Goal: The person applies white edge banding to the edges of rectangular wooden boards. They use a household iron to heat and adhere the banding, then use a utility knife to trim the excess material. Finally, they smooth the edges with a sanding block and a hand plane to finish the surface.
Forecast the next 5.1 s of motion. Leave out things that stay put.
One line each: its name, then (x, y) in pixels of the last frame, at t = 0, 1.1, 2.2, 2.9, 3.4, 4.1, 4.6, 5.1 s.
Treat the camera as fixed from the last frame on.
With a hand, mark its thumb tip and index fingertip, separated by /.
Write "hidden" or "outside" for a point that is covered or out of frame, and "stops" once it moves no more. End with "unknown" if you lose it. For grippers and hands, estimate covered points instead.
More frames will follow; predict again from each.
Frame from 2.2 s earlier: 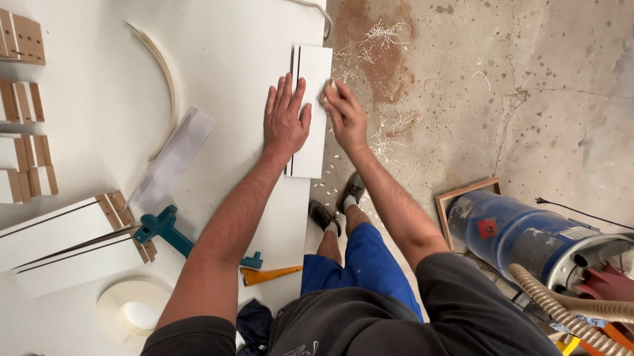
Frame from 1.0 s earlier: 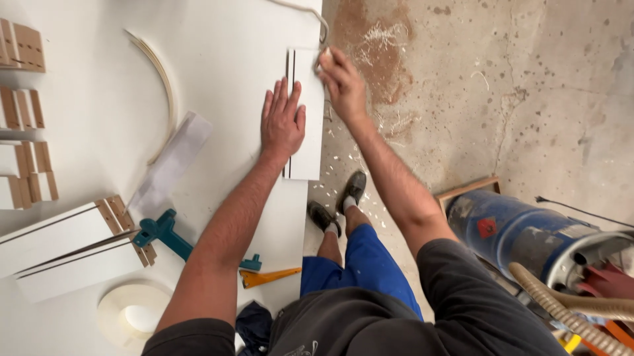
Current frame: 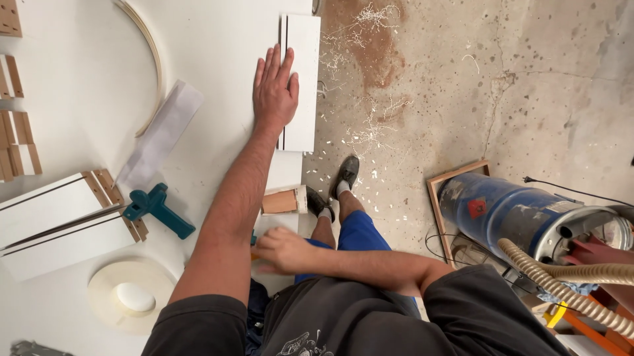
wooden sanding block with sandpaper: (284, 201) (284, 201) (284, 201) (284, 201) (284, 201) (328, 168) (320, 139) (320, 140)
orange scraper: (257, 255) (307, 178) (316, 71) (310, 175) (263, 235) (270, 236) stops
right hand: (256, 270)/(250, 250) (306, 172)/(302, 176) (316, 59)/(312, 64) (309, 185)/(314, 170) (260, 245)/(260, 223) (337, 160)/(339, 150) (317, 150)/(321, 138) (315, 150)/(317, 143)

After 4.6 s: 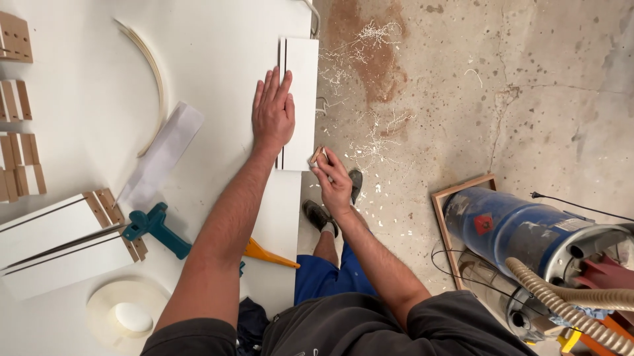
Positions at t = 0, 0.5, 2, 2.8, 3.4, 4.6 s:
wooden sanding block with sandpaper: (318, 159) (318, 160) (314, 158) (315, 89) (315, 78) (311, 133)
right hand: (315, 169)/(318, 158) (313, 170)/(314, 163) (313, 169)/(312, 164) (312, 103)/(311, 88) (310, 86)/(308, 84) (306, 141)/(301, 137)

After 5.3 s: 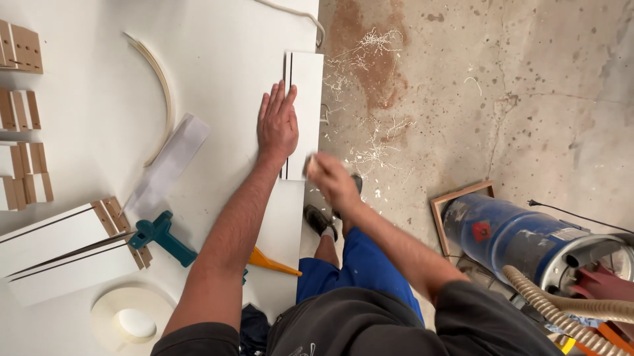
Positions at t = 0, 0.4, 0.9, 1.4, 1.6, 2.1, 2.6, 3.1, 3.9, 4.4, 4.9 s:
white rectangular board: (302, 117) (302, 117) (302, 117) (302, 117) (301, 116) (385, 167) (340, 129) (355, 227) (329, 229) (298, 130) (290, 126)
wooden sanding block with sandpaper: (312, 165) (314, 108) (312, 113) (289, 223) stops
left hand: (290, 107)/(294, 86) (292, 106)/(295, 87) (290, 105)/(293, 86) (292, 104)/(293, 85) (294, 105)/(292, 84) (387, 161)/(369, 170) (322, 120)/(321, 134) (352, 205)/(358, 208) (315, 197)/(345, 228) (296, 122)/(279, 105) (293, 121)/(284, 97)
right hand: (310, 173)/(308, 175) (319, 121)/(309, 118) (305, 118)/(312, 103) (299, 185)/(305, 179) (297, 159)/(305, 149) (452, 77)/(423, 66) (355, 230)/(358, 228) (411, 224)/(408, 164) (358, 229)/(352, 218) (302, 131)/(308, 132) (299, 129)/(314, 113)

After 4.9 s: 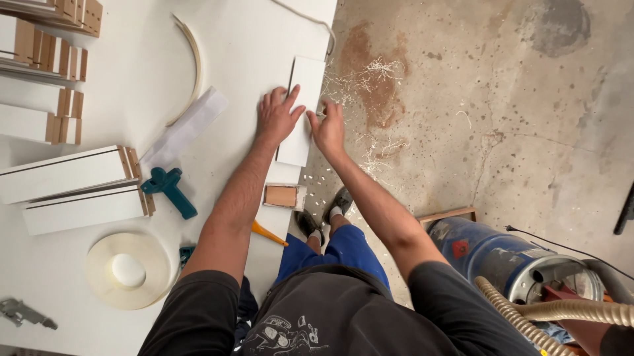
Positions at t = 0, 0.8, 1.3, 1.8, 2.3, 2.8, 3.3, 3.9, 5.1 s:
wooden sanding block with sandpaper: (284, 196) (284, 196) (284, 196) (284, 196) (284, 196) (284, 196) (284, 196) (284, 196) (341, 190)
small teal edge trimmer: hidden hidden (320, 183) (316, 171) (319, 165) (331, 107) (397, 16) (261, 224) hidden
left hand: (304, 108)/(299, 86) (301, 121)/(297, 85) (313, 109)/(304, 86) (313, 109)/(304, 86) (310, 107)/(306, 87) (311, 110)/(308, 90) (311, 109)/(309, 90) (309, 109)/(307, 89) (309, 102)/(307, 82)
right hand: (308, 114)/(322, 103) (230, 232)/(231, 223) (324, 178)/(325, 165) (319, 167)/(323, 155) (319, 162)/(326, 148) (329, 104)/(337, 93) (404, 10)/(413, 12) (261, 233)/(255, 219) (354, 188)/(344, 165)

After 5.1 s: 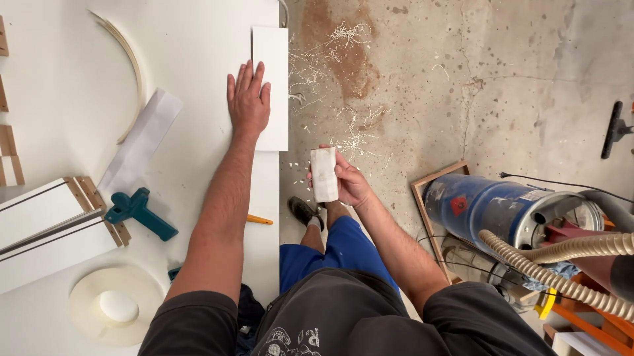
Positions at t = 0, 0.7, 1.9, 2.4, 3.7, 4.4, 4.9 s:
white rectangular board: (269, 89) (266, 85) (264, 108) (264, 108) (264, 108) (264, 108) (267, 88)
wooden sanding block with sandpaper: (324, 174) (316, 155) (328, 207) (326, 211) (319, 194) (318, 190) (338, 146)
left hand: (268, 84)/(261, 63) (274, 85)/(252, 59) (310, 198)/(317, 201) (323, 216)/(329, 200) (324, 193)/(319, 176) (326, 205)/(322, 169) (260, 89)/(250, 76)
right hand: (336, 170)/(322, 147) (310, 169)/(320, 147) (337, 220)/(321, 192) (333, 220)/(326, 189) (322, 220)/(314, 197) (315, 213)/(310, 194) (351, 136)/(334, 125)

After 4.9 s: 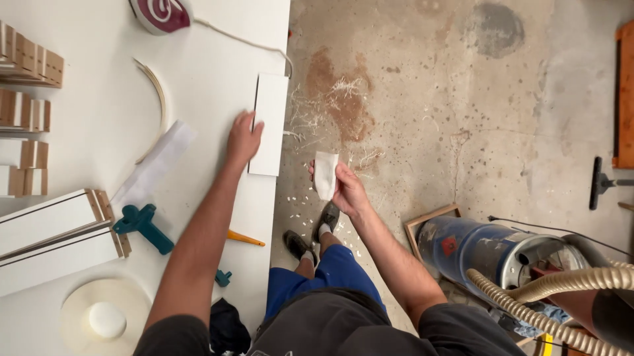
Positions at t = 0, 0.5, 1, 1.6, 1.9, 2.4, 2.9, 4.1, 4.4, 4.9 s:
wooden sanding block with sandpaper: (325, 174) (292, 174) (284, 150) (287, 117) (285, 89) (287, 109) (288, 86) (289, 125) (286, 84) (283, 141)
left hand: (263, 125)/(255, 114) (272, 114)/(262, 95) stops
right hand: (335, 166)/(322, 156) (291, 185)/(293, 168) (282, 160)/(282, 148) (284, 130)/(287, 117) (284, 96)/(288, 83) (283, 116)/(287, 104) (287, 96)/(289, 81) (288, 135)/(288, 125) (285, 95)/(286, 82) (285, 149)/(279, 150)

